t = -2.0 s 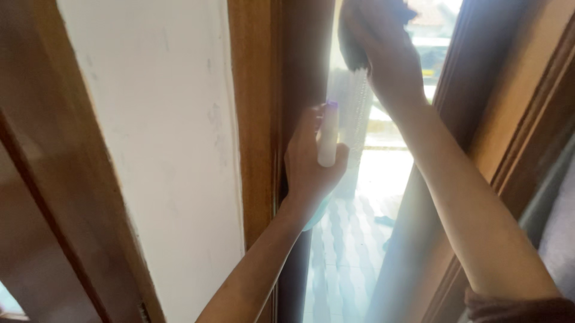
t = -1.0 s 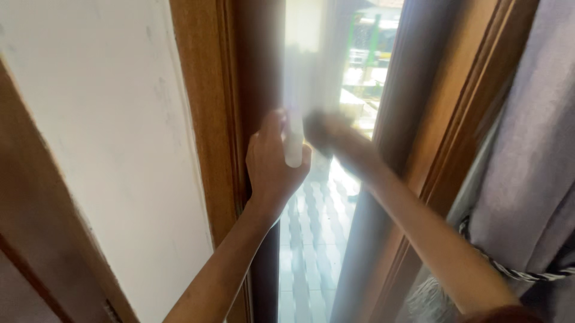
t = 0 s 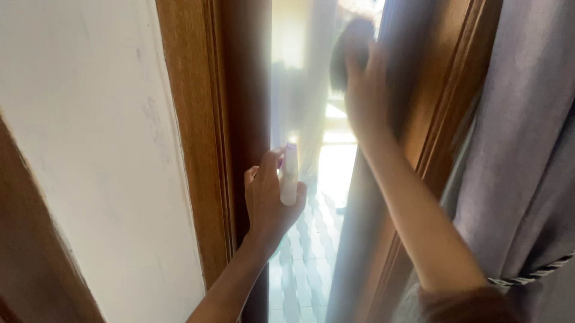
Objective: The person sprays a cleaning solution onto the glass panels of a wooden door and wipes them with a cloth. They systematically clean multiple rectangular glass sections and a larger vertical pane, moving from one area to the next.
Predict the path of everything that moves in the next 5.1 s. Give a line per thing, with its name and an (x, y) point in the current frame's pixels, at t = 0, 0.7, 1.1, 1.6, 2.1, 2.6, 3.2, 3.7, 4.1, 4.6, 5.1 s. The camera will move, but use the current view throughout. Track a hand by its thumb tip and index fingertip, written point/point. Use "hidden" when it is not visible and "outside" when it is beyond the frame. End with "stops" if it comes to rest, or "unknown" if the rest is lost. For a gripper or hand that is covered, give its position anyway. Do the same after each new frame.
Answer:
spray bottle with purple nozzle: (288, 184) (278, 197) (275, 199) (274, 205) (280, 205) (285, 203) (289, 249) (283, 239) (296, 207) (289, 202) (300, 200)
dark cleaning cloth: (349, 50) (344, 77) (310, 92) (300, 120) (302, 190) (337, 81) (346, 122) (309, 217) (324, 167) (349, 87) (336, 97)
left hand: (293, 182)/(283, 149) (284, 195)/(274, 163) (281, 198)/(274, 168) (277, 200)/(272, 171) (284, 206)/(278, 176) (289, 206)/(282, 177) (295, 245)/(288, 219) (289, 234)/(284, 212) (299, 201)/(296, 175) (295, 198)/(290, 168) (303, 197)/(298, 168)
right hand: (348, 68)/(353, 39) (339, 89)/(351, 64) (307, 110)/(316, 103) (297, 122)/(304, 106) (300, 178)/(294, 177) (336, 93)/(342, 86) (344, 132)/(354, 121) (312, 215)/(307, 210) unknown

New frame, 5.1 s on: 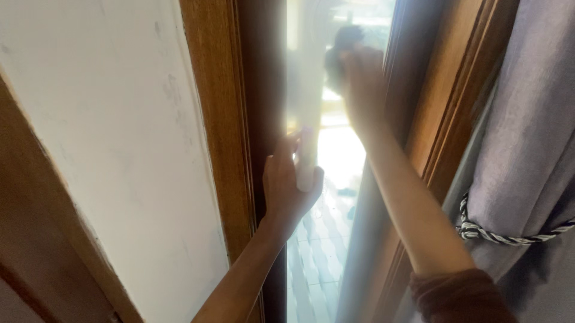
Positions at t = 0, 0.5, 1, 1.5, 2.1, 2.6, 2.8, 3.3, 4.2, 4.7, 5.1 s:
spray bottle with purple nozzle: (305, 169) (315, 112) (310, 118) (290, 153) (291, 211) (321, 241) (320, 255) (321, 260) (315, 271) (317, 270) (325, 286)
dark cleaning cloth: (342, 54) (339, 71) (337, 99) (326, 116) (311, 195) (357, 180) (347, 238) (345, 150) (332, 222) (361, 159) (347, 256)
left hand: (309, 165)/(303, 135) (312, 114)/(313, 89) (320, 112)/(307, 86) (299, 151)/(289, 119) (298, 208)/(287, 176) (324, 241)/(319, 213) (322, 253)/(320, 223) (322, 259)/(317, 231) (320, 269)/(316, 241) (321, 269)/(318, 241) (328, 284)/(326, 256)
right hand: (343, 65)/(345, 50) (343, 83)/(346, 72) (334, 96)/(333, 88) (325, 112)/(322, 106) (314, 194)/(311, 182) (363, 189)/(368, 176) (352, 241)/(341, 231) (342, 164)/(337, 159) (333, 234)/(328, 223) (368, 180)/(369, 171) (353, 258)/(341, 250)

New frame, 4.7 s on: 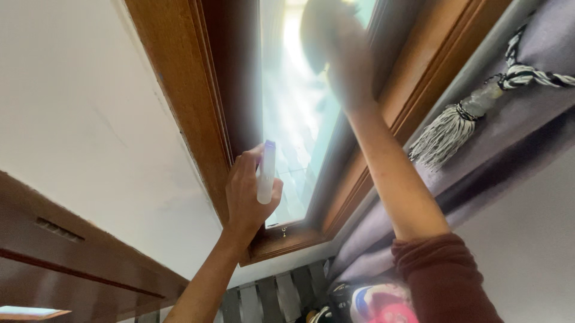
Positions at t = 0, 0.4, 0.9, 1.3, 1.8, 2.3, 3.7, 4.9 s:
spray bottle with purple nozzle: (266, 180) (277, 197) (282, 185) (279, 196) (287, 185) (281, 202) (278, 214) (271, 214)
dark cleaning cloth: (321, 29) (303, 161) (318, 37) (300, 158) outside (301, 116) (310, 172) (301, 174)
left hand: (271, 178)/(265, 147) (281, 193)/(277, 163) (285, 177)/(283, 147) (282, 191)/(275, 162) (288, 181)/(283, 150) (285, 199)/(274, 170) (282, 212)/(275, 187) (277, 213)/(268, 187)
right hand: (329, 61)/(330, 47) (309, 162)/(296, 155) (327, 68)/(326, 53) (307, 162)/(296, 155) (312, 53)/(308, 30) (312, 124)/(306, 114) (311, 178)/(304, 172) (306, 181)/(299, 177)

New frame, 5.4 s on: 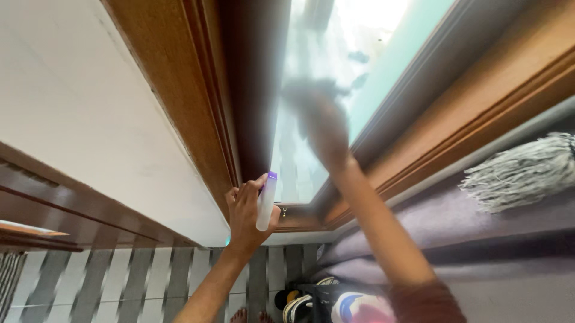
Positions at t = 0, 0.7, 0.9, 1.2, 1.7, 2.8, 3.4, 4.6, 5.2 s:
spray bottle with purple nozzle: (266, 207) (253, 236) (246, 248) (234, 258) (218, 261) (229, 254) (224, 255) stops
dark cleaning cloth: (307, 93) (293, 131) (283, 142) (255, 193) (270, 206) (239, 206) (249, 206) (254, 212) (238, 192)
left hand: (272, 207)/(266, 177) (259, 235)/(255, 207) (253, 248)/(249, 221) (240, 258)/(235, 232) (223, 261)/(220, 235) (235, 254)/(233, 228) (230, 255)/(228, 227) (226, 255)/(222, 227) (229, 256)/(225, 230)
right hand: (313, 127)/(313, 114) (297, 151)/(290, 142) (286, 154)/(277, 147) (263, 200)/(251, 194) (281, 213)/(271, 209) (252, 218)/(249, 215) (261, 217)/(258, 215) (264, 222)/(261, 220) (241, 201)/(235, 191)

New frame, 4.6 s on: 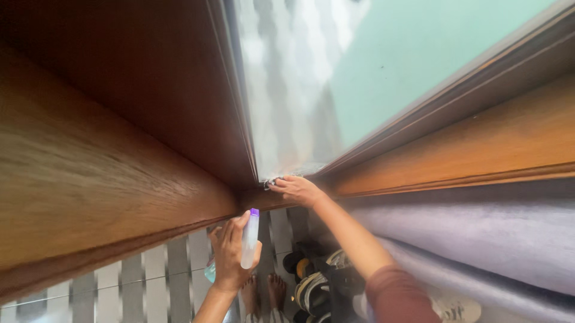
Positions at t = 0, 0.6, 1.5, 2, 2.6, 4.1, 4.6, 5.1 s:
spray bottle with purple nozzle: (249, 244) (253, 244) (245, 251) (245, 252) (245, 252) (252, 251) (261, 253) (263, 260)
dark cleaning cloth: (273, 183) (263, 168) (280, 174) (272, 183) (302, 166) (303, 176) (309, 176) (297, 171)
left hand: (255, 243)/(247, 213) (259, 243)/(250, 215) (250, 250)/(242, 221) (251, 251)/(244, 222) (250, 249)/(245, 221) (256, 248)/(251, 222) (264, 247)/(259, 221) (267, 255)/(261, 228)
right hand: (286, 194)/(282, 191) (267, 178)/(260, 168) (290, 181)/(282, 178) (280, 187)/(276, 185) (309, 175)/(302, 171) (299, 177)/(319, 172) (308, 179)/(320, 175) (294, 174)/(312, 169)

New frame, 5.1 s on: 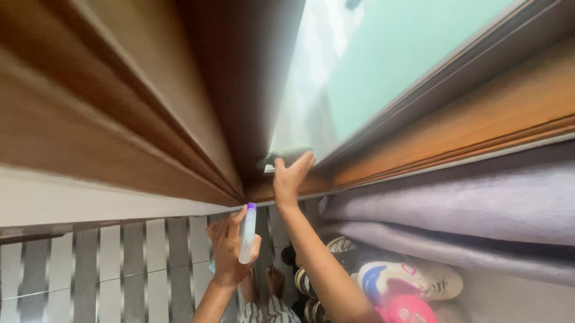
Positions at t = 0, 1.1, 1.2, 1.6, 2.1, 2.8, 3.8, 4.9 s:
spray bottle with purple nozzle: (247, 239) (248, 238) (247, 238) (241, 252) (259, 241) (233, 247) (227, 246) (247, 254)
dark cleaning cloth: (284, 157) (300, 144) (288, 148) (281, 170) (289, 124) (255, 173) (274, 168) (260, 166)
left hand: (252, 235)/(244, 208) (252, 233)/(245, 207) (253, 232)/(245, 207) (247, 243)/(239, 218) (265, 239)/(259, 210) (240, 243)/(231, 216) (235, 241)/(224, 214) (255, 250)/(249, 220)
right hand: (281, 160)/(299, 155) (296, 149)/(310, 146) (286, 154)/(293, 148) (290, 176)/(283, 170) (294, 145)/(280, 137) (269, 181)/(252, 173) (283, 177)/(272, 172) (277, 178)/(266, 171)

